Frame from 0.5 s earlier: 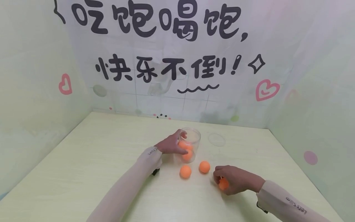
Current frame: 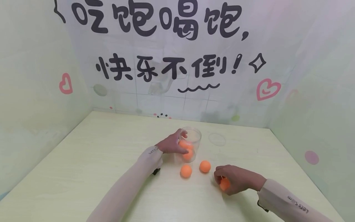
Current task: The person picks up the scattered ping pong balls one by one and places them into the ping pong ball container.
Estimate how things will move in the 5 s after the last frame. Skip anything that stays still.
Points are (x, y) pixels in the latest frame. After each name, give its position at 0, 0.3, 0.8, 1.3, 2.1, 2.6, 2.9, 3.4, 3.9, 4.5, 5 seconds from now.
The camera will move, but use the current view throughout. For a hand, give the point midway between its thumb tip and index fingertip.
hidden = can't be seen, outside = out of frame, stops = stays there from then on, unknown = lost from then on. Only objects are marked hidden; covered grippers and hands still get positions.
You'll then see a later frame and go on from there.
orange ping pong ball: (225, 184) (225, 186) (221, 179) (221, 179) (216, 172) (213, 157) (209, 149) (199, 134) (195, 131) (194, 147) (194, 147)
right hand: (220, 186) (219, 187) (216, 180) (215, 179) (210, 172) (207, 157) (202, 150) (192, 133) (189, 131) (191, 132) (189, 135)

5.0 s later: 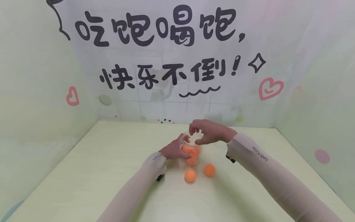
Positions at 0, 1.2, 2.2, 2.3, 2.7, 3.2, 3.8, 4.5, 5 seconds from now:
orange ping pong ball: (210, 170) (210, 170) (210, 170) (210, 170) (210, 170) (210, 170) (212, 173) (214, 166) (217, 156)
right hand: (190, 138) (204, 162) (202, 175) (202, 176) (202, 175) (204, 175) (206, 175) (209, 169) (211, 160)

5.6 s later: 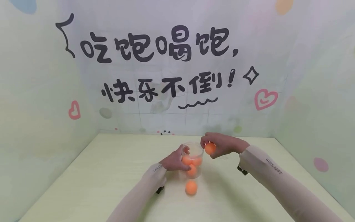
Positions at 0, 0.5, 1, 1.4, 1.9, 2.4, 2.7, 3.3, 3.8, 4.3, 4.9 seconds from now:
orange ping pong ball: (210, 148) (199, 139) (192, 137) (192, 138) (191, 152) stops
right hand: (204, 152) (194, 142) (188, 141) (188, 142) (188, 142) (188, 143) (188, 145) (187, 153) (186, 163) (187, 171) (185, 184)

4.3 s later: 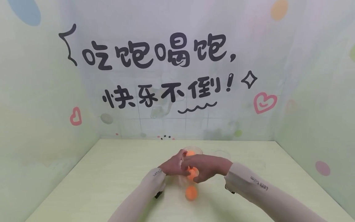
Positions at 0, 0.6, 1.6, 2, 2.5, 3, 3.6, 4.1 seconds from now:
orange ping pong ball: (191, 193) (191, 193) (192, 195) (193, 196) (195, 197) (196, 192) (193, 177) (192, 165)
right hand: (186, 175) (185, 188) (187, 200) (190, 199) (193, 200) (192, 195) (188, 181) (186, 170)

